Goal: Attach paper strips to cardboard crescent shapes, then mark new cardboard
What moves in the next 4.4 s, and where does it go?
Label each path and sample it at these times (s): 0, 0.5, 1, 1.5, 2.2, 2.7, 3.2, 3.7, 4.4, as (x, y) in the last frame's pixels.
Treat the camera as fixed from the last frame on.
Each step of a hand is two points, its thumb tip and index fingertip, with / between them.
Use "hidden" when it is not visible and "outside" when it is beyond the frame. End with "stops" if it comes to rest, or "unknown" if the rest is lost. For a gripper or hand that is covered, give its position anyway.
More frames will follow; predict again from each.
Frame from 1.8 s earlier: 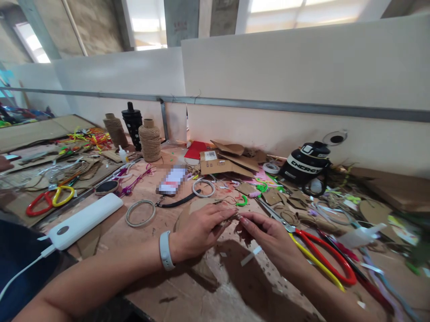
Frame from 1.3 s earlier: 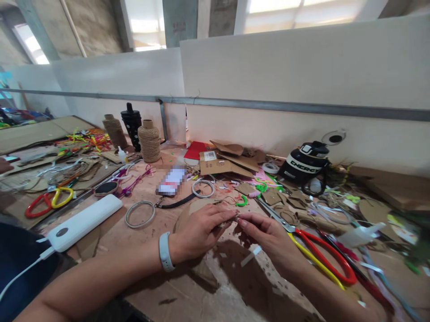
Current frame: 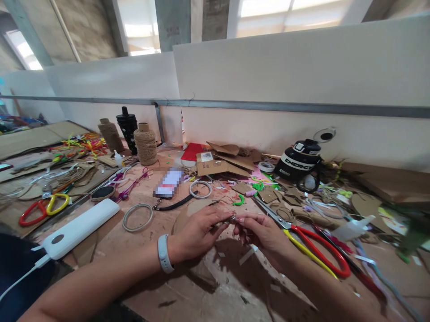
twine-covered cardboard star: (225, 227) (228, 226) (222, 239) (216, 215) (225, 217) (198, 185) (200, 191) (209, 212) (211, 253)
left hand: (230, 227)/(238, 216) (233, 228)/(241, 215) (231, 218)/(228, 224) (212, 196)/(210, 199) (221, 205)/(230, 212) (202, 179)/(203, 179) (204, 186)/(204, 183) (218, 212)/(218, 209) (228, 259)/(225, 254)
right hand: (236, 217)/(234, 227) (240, 222)/(236, 227) (232, 233)/(227, 237) (237, 242)/(258, 256) (234, 221)/(235, 232) (255, 197)/(252, 197) (226, 201)/(225, 199) (236, 210)/(231, 205) (239, 210)/(236, 207)

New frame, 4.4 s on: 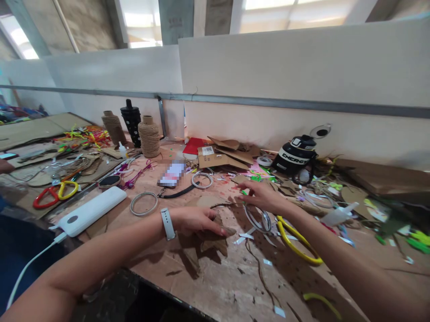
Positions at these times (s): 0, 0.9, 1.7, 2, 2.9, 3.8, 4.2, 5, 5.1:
twine-covered cardboard star: (214, 232) (215, 228) (231, 239) (231, 242) (231, 245) (231, 249) (230, 250) (228, 259) (228, 258)
left hand: (228, 235)/(226, 233) (227, 232)/(230, 225) (241, 249)/(242, 233) (246, 243)/(246, 235) (242, 239)/(245, 238) (242, 243)/(244, 242) (241, 242)/(244, 244) (244, 257)/(242, 255) (244, 259)/(242, 254)
right hand: (239, 198)/(236, 196) (256, 217)/(250, 204) (254, 223)/(254, 212) (253, 225)/(253, 212) (256, 223)/(254, 210) (253, 224)/(253, 213) (255, 221)/(257, 222) (242, 249)/(246, 261) (242, 247)/(245, 260)

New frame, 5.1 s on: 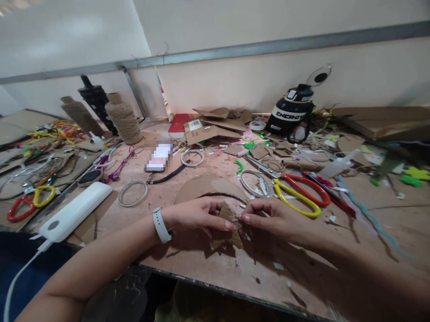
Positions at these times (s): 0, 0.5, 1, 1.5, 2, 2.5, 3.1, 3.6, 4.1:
twine-covered cardboard star: (225, 231) (222, 228) (225, 229) (228, 228) (230, 231) (225, 211) (223, 112) (181, 94) (182, 77)
twine-covered cardboard crescent with flowers: (194, 190) (194, 190) (194, 190) (194, 190) (194, 190) (194, 190) (189, 180) (185, 169) (185, 180)
left hand: (241, 230)/(239, 224) (240, 221)/(240, 224) (238, 215)/(242, 214) (240, 224)/(243, 204) (239, 227)/(244, 201) (229, 193)/(240, 184) (229, 118)/(231, 122) (193, 91)/(194, 104) (177, 87)/(185, 83)
right hand: (239, 218)/(244, 228) (240, 217)/(239, 227) (243, 214)/(253, 230) (245, 210)/(252, 230) (245, 212)/(245, 224) (246, 210)/(230, 203) (223, 130)/(225, 126) (231, 133)/(224, 126) (201, 174)/(192, 158)

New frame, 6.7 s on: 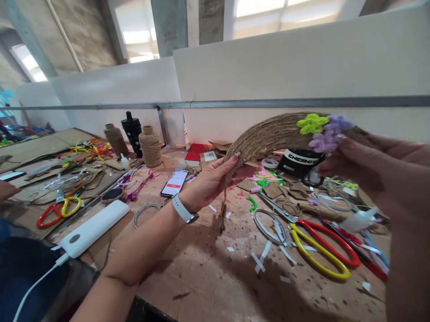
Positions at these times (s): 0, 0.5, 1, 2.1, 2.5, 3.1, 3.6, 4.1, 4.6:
twine-covered cardboard star: (222, 216) (226, 192) (229, 198) (219, 208) (236, 206) (231, 203) (228, 200) (235, 198) (239, 202)
twine-covered cardboard crescent with flowers: (282, 130) (289, 123) (286, 124) (294, 115) (296, 116) (295, 118) (293, 123) stops
left hand: (236, 157)/(247, 156) (239, 162)/(242, 172) (221, 148)/(234, 154) (232, 191)/(245, 188) (238, 194)/(251, 201) (236, 187)/(251, 193) (233, 188)/(242, 202) (241, 178)/(253, 199) (243, 178)/(259, 193)
right hand: (337, 146)/(332, 142) (334, 130)/(336, 135) (328, 135)/(330, 137) (349, 135)/(345, 131) (349, 138)/(346, 134) (343, 138)/(345, 136) (339, 139)/(341, 137) stops

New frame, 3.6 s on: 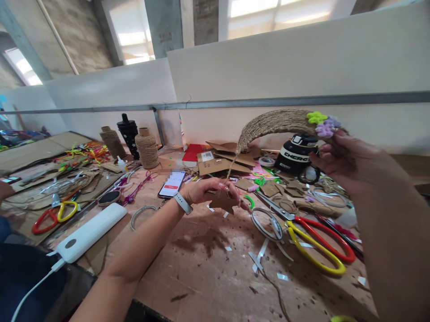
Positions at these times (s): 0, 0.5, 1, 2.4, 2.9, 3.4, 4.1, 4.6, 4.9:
twine-covered cardboard star: (224, 199) (230, 197) (234, 202) (210, 213) (191, 175) (171, 205) stops
twine-covered cardboard crescent with flowers: (286, 122) (285, 122) (286, 122) (264, 127) (239, 129) (242, 255) (241, 259) stops
short piece of jute twine: hidden hidden hidden hidden hidden hidden (291, 197) (292, 181) (289, 175)
left hand: (227, 187)/(237, 201) (236, 178)/(248, 198) (237, 178)/(254, 192) (225, 159)/(232, 159) (196, 148)/(199, 145) (199, 238)/(216, 240) (220, 229)/(235, 223) (297, 193)/(298, 185) (313, 176)/(307, 180)
right hand: (330, 137)/(332, 135) (331, 141)/(331, 136) (330, 140)/(331, 135) (317, 138)/(313, 142) (268, 166)/(259, 160) (280, 231)/(263, 222) (294, 200)/(295, 204) (296, 175)/(300, 176) (299, 172)/(296, 167)

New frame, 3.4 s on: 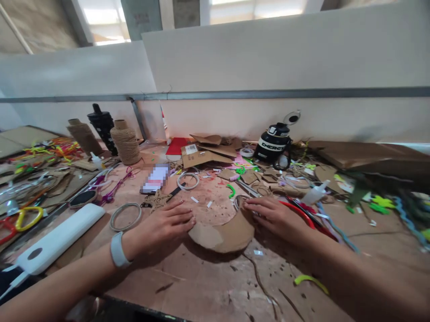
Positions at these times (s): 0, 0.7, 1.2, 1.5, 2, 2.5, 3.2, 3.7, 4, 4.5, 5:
short piece of jute twine: hidden (267, 182) (266, 166) (264, 160) (235, 159) (219, 158) (212, 160) (212, 166) (214, 176) (212, 201) (224, 196)
left hand: (183, 228)/(200, 227) (204, 216)/(217, 209) (270, 177)/(272, 170) (282, 160)/(279, 165) (220, 147)/(228, 161) (192, 137)/(206, 131) (220, 156)/(229, 152) (196, 144)/(199, 144) (201, 145)/(194, 159) (200, 170)/(197, 173) (230, 182)/(225, 198)
right hand: (257, 212)/(243, 207) (269, 185)/(271, 188) (270, 160)/(273, 162) (271, 157)/(269, 153) (252, 164)/(251, 169) (239, 158)/(245, 168) (222, 171)/(220, 176) (221, 178)/(220, 186) (223, 175)/(233, 187) (216, 194)/(231, 203) (217, 193)/(224, 201)

